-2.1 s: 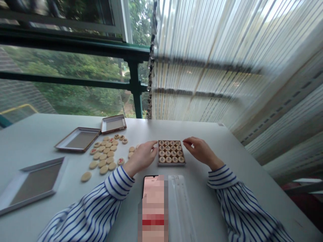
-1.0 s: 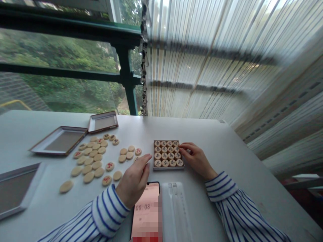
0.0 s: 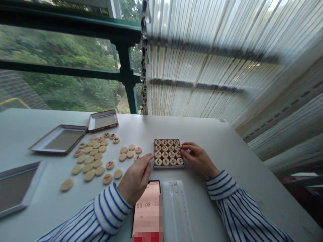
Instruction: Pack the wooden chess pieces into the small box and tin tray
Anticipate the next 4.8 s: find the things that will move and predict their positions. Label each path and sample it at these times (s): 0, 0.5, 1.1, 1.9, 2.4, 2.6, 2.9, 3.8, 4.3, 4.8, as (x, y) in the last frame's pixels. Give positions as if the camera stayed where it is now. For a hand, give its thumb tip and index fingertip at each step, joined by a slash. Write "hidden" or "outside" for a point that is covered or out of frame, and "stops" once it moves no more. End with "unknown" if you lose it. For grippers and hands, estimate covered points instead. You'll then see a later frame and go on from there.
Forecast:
right hand: (182, 151)/(179, 149) (182, 155)/(177, 152) (182, 155)/(177, 152) (182, 154)/(179, 151) (182, 148)/(179, 146) (182, 148)/(178, 146) (182, 148)/(178, 146) (182, 148)/(180, 146) (184, 154)/(182, 146) (186, 169)/(182, 156)

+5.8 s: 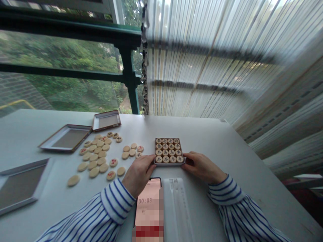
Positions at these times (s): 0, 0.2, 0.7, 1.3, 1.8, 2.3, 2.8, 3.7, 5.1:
left hand: (154, 165)/(158, 157) (154, 164)/(158, 156) (154, 164)/(158, 155) (155, 164)/(157, 154) (146, 159)/(146, 153) (134, 162)/(135, 159) (122, 149)/(125, 145) (94, 121)/(93, 117) (98, 127)/(100, 123)
right hand: (184, 166)/(182, 163) (183, 164)/(181, 162) (183, 165)/(181, 161) (183, 165)/(179, 159) (187, 161)/(185, 153) (191, 156)/(187, 151) (192, 155)/(190, 150) (146, 121)/(146, 121) (122, 121)/(122, 125)

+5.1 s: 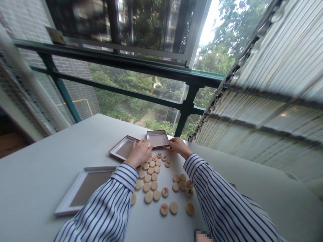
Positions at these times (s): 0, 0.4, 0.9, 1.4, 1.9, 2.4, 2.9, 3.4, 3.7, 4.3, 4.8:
small brown printed box lid: (157, 139) (160, 136) (166, 135) (180, 138) (199, 145) (222, 155) (237, 157) (241, 161) (244, 161) (242, 167) (241, 176)
left hand: (152, 146)/(151, 141) (152, 141)/(152, 136) (154, 140)/(154, 133) (167, 143)/(167, 137) (182, 153)/(181, 143) (202, 160)/(199, 148) (216, 158)/(211, 148) (219, 157)/(211, 149) (221, 155)/(212, 148) (219, 156)/(211, 150) (222, 172)/(223, 157)
right hand: (169, 144)/(168, 147) (171, 141)/(170, 141) (179, 141)/(177, 140) (194, 145)/(191, 144) (213, 158)/(210, 153) (238, 174)/(231, 163) (251, 173)/(244, 163) (264, 174)/(248, 163) (260, 181)/(251, 163) (258, 182)/(251, 170) (254, 184)/(245, 174)

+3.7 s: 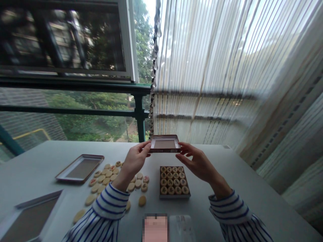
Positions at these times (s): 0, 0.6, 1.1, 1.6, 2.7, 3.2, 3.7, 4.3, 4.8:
small brown printed box lid: (165, 143) (163, 148) (163, 155) (163, 158) (165, 156) (165, 157) (165, 155) (164, 152) (162, 163)
left hand: (153, 144)/(153, 141) (149, 145)/(151, 143) (155, 157)/(157, 145) (155, 154)/(158, 146) (154, 154)/(156, 146) (162, 159)/(164, 149) (155, 154)/(157, 147) (152, 154)/(153, 144) (155, 154)/(156, 145)
right hand: (179, 154)/(177, 144) (180, 155)/(178, 149) (178, 158)/(175, 153) (178, 156)/(175, 154) (179, 156)/(175, 150) (174, 161)/(171, 154) (177, 159)/(174, 152) (179, 157)/(175, 151) (178, 156)/(174, 149)

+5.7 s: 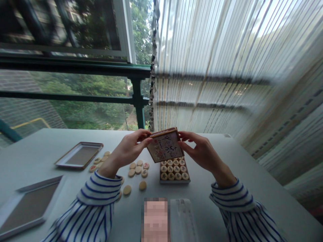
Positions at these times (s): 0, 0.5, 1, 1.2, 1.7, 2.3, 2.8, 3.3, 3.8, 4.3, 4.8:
small brown printed box lid: (166, 145) (167, 148) (167, 151) (166, 152) (162, 147) (165, 149) (165, 147) (166, 147) (168, 151) (174, 144) (176, 144)
left hand: (153, 140)/(153, 136) (154, 144)/(156, 142) (161, 145)/(165, 130) (161, 144)/(166, 134) (151, 138)/(153, 129) (154, 141)/(154, 128) (154, 137)/(153, 129) (164, 147)/(156, 129) (161, 141)/(159, 130) (165, 163)/(170, 134) (165, 158)/(171, 141)
right hand: (180, 143)/(177, 133) (181, 143)/(176, 135) (176, 147)/(170, 142) (175, 147)/(170, 142) (181, 144)/(177, 136) (183, 140)/(179, 134) (176, 146)/(177, 129) (176, 146)/(176, 131) (175, 143)/(179, 135) (185, 135)/(185, 133) (188, 134)/(187, 130)

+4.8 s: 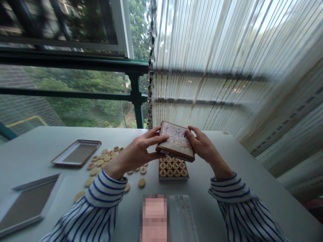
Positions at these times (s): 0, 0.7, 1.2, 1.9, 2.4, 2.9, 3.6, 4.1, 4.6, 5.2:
small brown printed box lid: (175, 141) (165, 131) (168, 134) (172, 137) (173, 137) (172, 139) (172, 141) (172, 142) stops
left hand: (164, 155)/(170, 138) (157, 142)/(156, 127) (157, 138)/(155, 125) (157, 136)/(157, 126) (159, 133)/(160, 126) (161, 135)/(161, 129) (161, 137)/(162, 132) (161, 138)/(162, 132) stops
right hand: (187, 131)/(186, 128) (181, 142)/(177, 129) (183, 141)/(179, 132) (190, 137)/(185, 128) (192, 135)/(186, 126) (189, 136)/(183, 130) (189, 138)/(183, 133) (189, 139)/(182, 134) (189, 140)/(183, 135) (189, 141)/(183, 137)

